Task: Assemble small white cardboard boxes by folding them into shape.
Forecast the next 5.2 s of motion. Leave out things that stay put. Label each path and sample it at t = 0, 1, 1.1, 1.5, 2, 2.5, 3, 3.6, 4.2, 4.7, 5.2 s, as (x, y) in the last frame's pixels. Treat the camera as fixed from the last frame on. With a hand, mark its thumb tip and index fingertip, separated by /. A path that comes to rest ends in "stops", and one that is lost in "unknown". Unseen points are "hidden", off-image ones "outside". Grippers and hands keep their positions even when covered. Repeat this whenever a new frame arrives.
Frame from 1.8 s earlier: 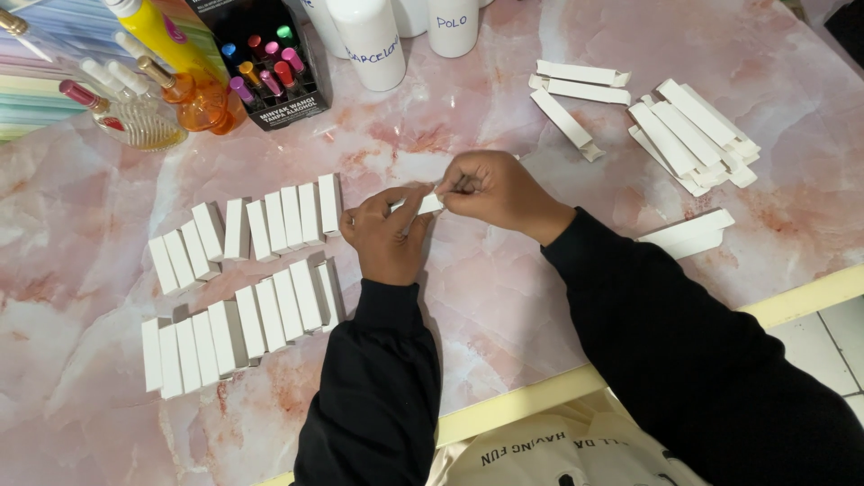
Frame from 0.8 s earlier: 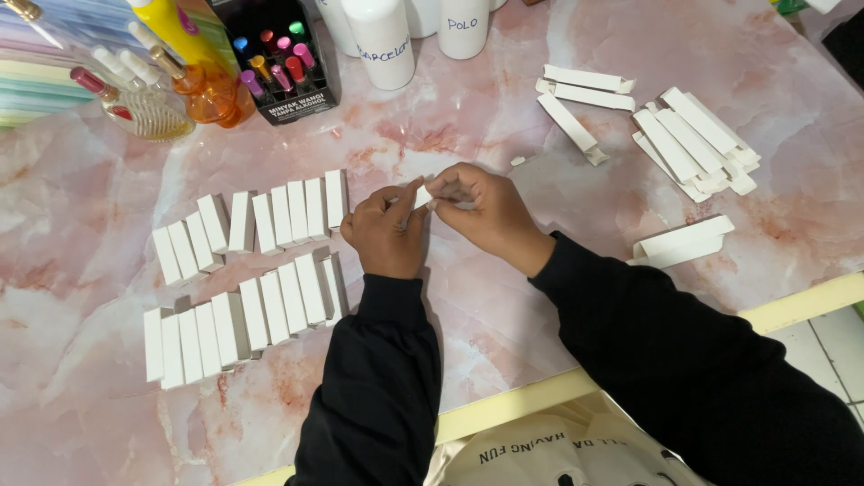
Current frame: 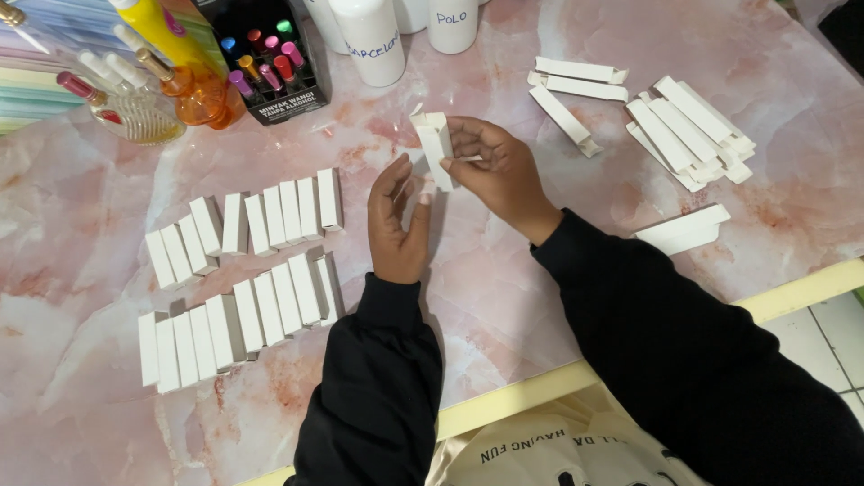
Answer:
small white cardboard box: (436, 151) (420, 190) (427, 192) (422, 195) (430, 193) (428, 188) (427, 186) (420, 185) (418, 196) stops
left hand: (421, 196)/(408, 164) (416, 194)/(398, 168) (425, 196)/(395, 168) (420, 196)/(400, 168) (424, 197)/(407, 165) (423, 191)/(410, 171) (424, 191)/(402, 168) (442, 199)/(412, 167) (443, 201)/(422, 175) (438, 202)/(421, 178) (434, 201)/(419, 177)
right hand: (447, 163)/(450, 123) (426, 191)/(418, 176) (424, 197)/(416, 179) (425, 213)/(417, 185) (431, 207)/(425, 177) (437, 195)/(435, 178) (435, 190)/(436, 177) (439, 178)/(436, 165) (437, 189)/(433, 174) stops

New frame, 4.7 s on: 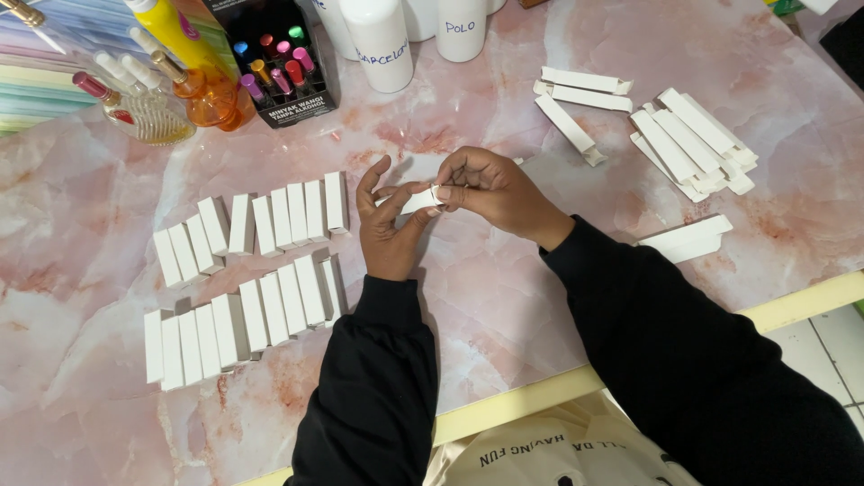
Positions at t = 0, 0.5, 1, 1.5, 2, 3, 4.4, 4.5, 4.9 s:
small white cardboard box: (421, 201) (418, 200) (418, 201) (422, 196) (434, 205) (332, 276) (329, 287) stops
left hand: (439, 206)/(423, 181) (435, 204)/(421, 181) (445, 203)/(426, 179) (444, 199)/(400, 153) (456, 222)/(431, 159) (338, 320)/(330, 312) (366, 329)/(310, 305) (405, 320)/(379, 300) (453, 199)/(454, 187)
right hand: (440, 194)/(436, 184) (439, 189)/(436, 183) (434, 195)/(431, 166) (429, 189)/(421, 171) (430, 186)/(420, 173) (322, 272)/(309, 255) (325, 280)/(313, 249) (346, 263)/(334, 229) (475, 207)/(471, 181)

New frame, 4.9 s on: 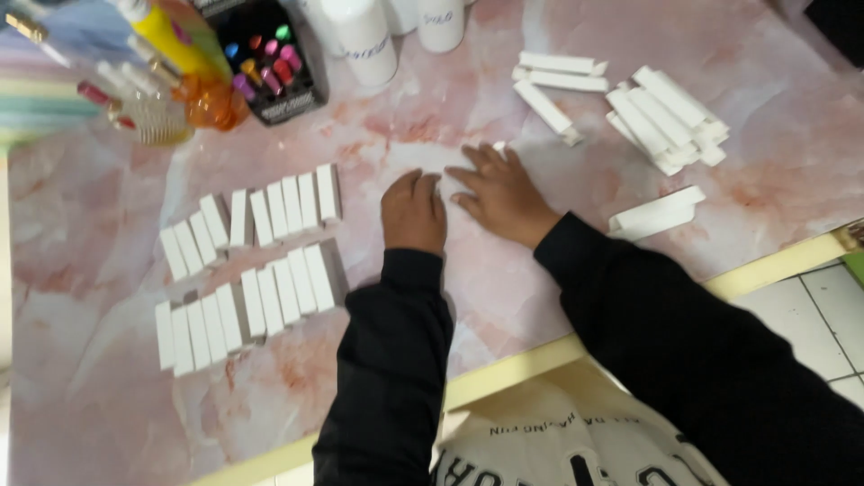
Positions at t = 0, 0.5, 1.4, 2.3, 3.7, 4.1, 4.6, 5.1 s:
flat white cardboard box blank: (657, 215) (657, 215) (667, 206) (405, 163) (441, 167) (432, 147) (468, 156) (466, 164)
left hand: (435, 191)/(435, 179) (434, 192)/(436, 180) (655, 239)/(651, 197) (418, 172)/(400, 159) (422, 180)/(422, 170) (410, 172)/(406, 164) (432, 180)/(432, 171) (399, 173)/(415, 158)
right hand: (455, 197)/(451, 172) (454, 195)/(449, 172) (693, 209)/(681, 186) (428, 181)/(418, 164) (466, 146)/(463, 153) (478, 119)/(469, 132) (459, 145)/(460, 145) (478, 133)/(471, 129)

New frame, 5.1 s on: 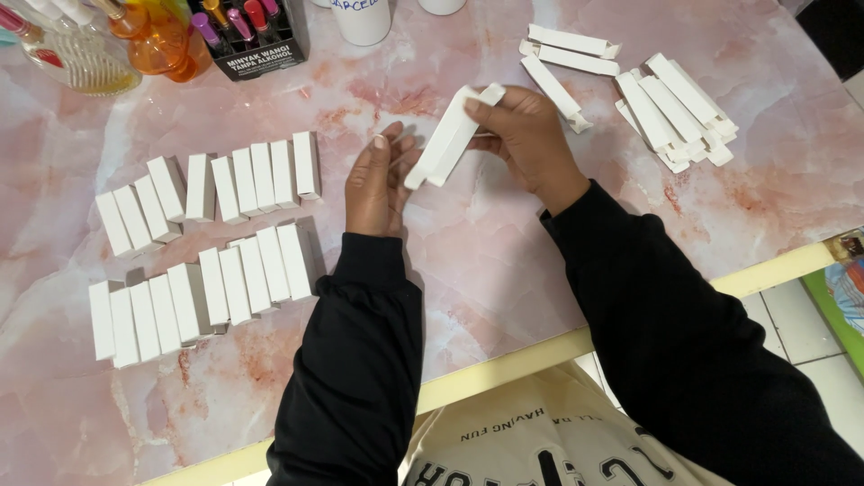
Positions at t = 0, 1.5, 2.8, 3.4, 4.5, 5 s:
left hand: (380, 140)/(397, 125) (452, 169)/(446, 157) (443, 163)/(426, 132) (425, 152)/(419, 139) (439, 164)/(432, 144) (436, 163)/(433, 145)
right hand: (469, 102)/(462, 98) (432, 133)/(438, 137) (482, 84)/(469, 89) (479, 81)/(468, 97) (482, 84)/(470, 93) (496, 73)/(469, 91)

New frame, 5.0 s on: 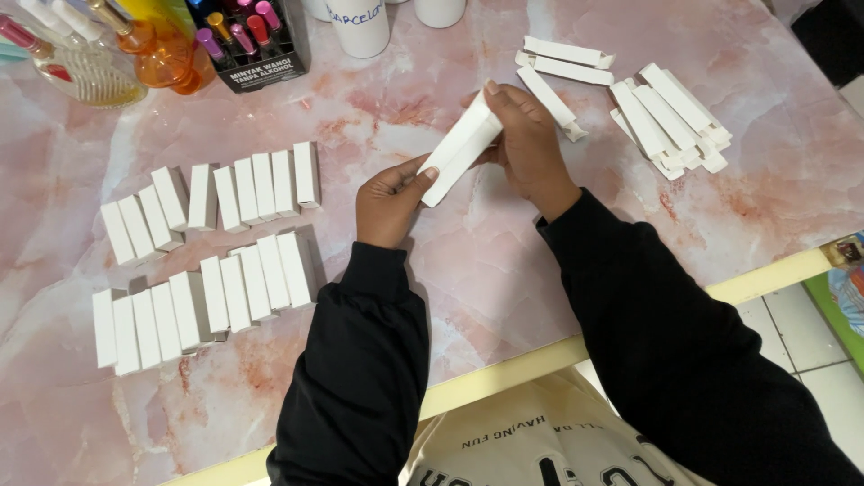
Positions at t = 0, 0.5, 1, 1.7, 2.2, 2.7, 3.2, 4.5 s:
flat white cardboard box blank: (459, 146) (454, 123) (459, 131) (442, 142) (435, 158) (437, 159) (425, 150) (441, 165)
left hand: (433, 173)/(430, 155) (427, 175)/(407, 139) (427, 175)/(412, 139) (431, 170)/(432, 150) (443, 181)/(428, 152) (451, 186)/(434, 153) (432, 180)/(403, 135) (449, 183)/(441, 170)
right hand: (489, 85)/(464, 103) (468, 109)/(465, 98) (439, 131)/(441, 121) (461, 113)/(456, 109) (437, 141)/(434, 118) (431, 143)/(426, 124) (426, 171)/(428, 130) (430, 147)/(436, 145)

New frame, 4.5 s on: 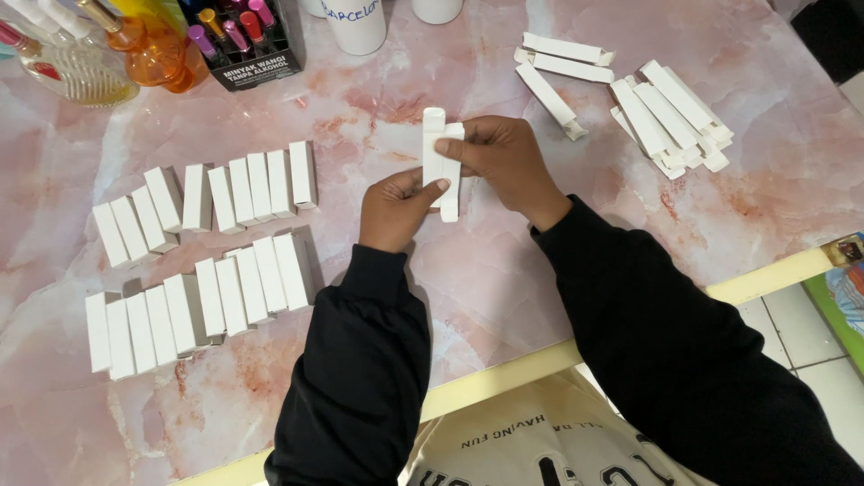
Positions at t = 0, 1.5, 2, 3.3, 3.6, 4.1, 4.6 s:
flat white cardboard box blank: (441, 162) (443, 130) (432, 142) (435, 131) (436, 132) (416, 133) (418, 126)
left hand: (450, 179)/(442, 167) (409, 157)/(405, 138) (388, 151)/(398, 147) (398, 152)/(404, 141) (405, 153)/(406, 145) (387, 149)/(384, 154) (387, 149)/(379, 150)
right hand: (430, 144)/(436, 141) (473, 96)/(458, 94) (442, 127)/(445, 129) (449, 116)/(453, 116) (448, 123)/(453, 123) (460, 118)/(456, 113) (459, 125)/(469, 100)

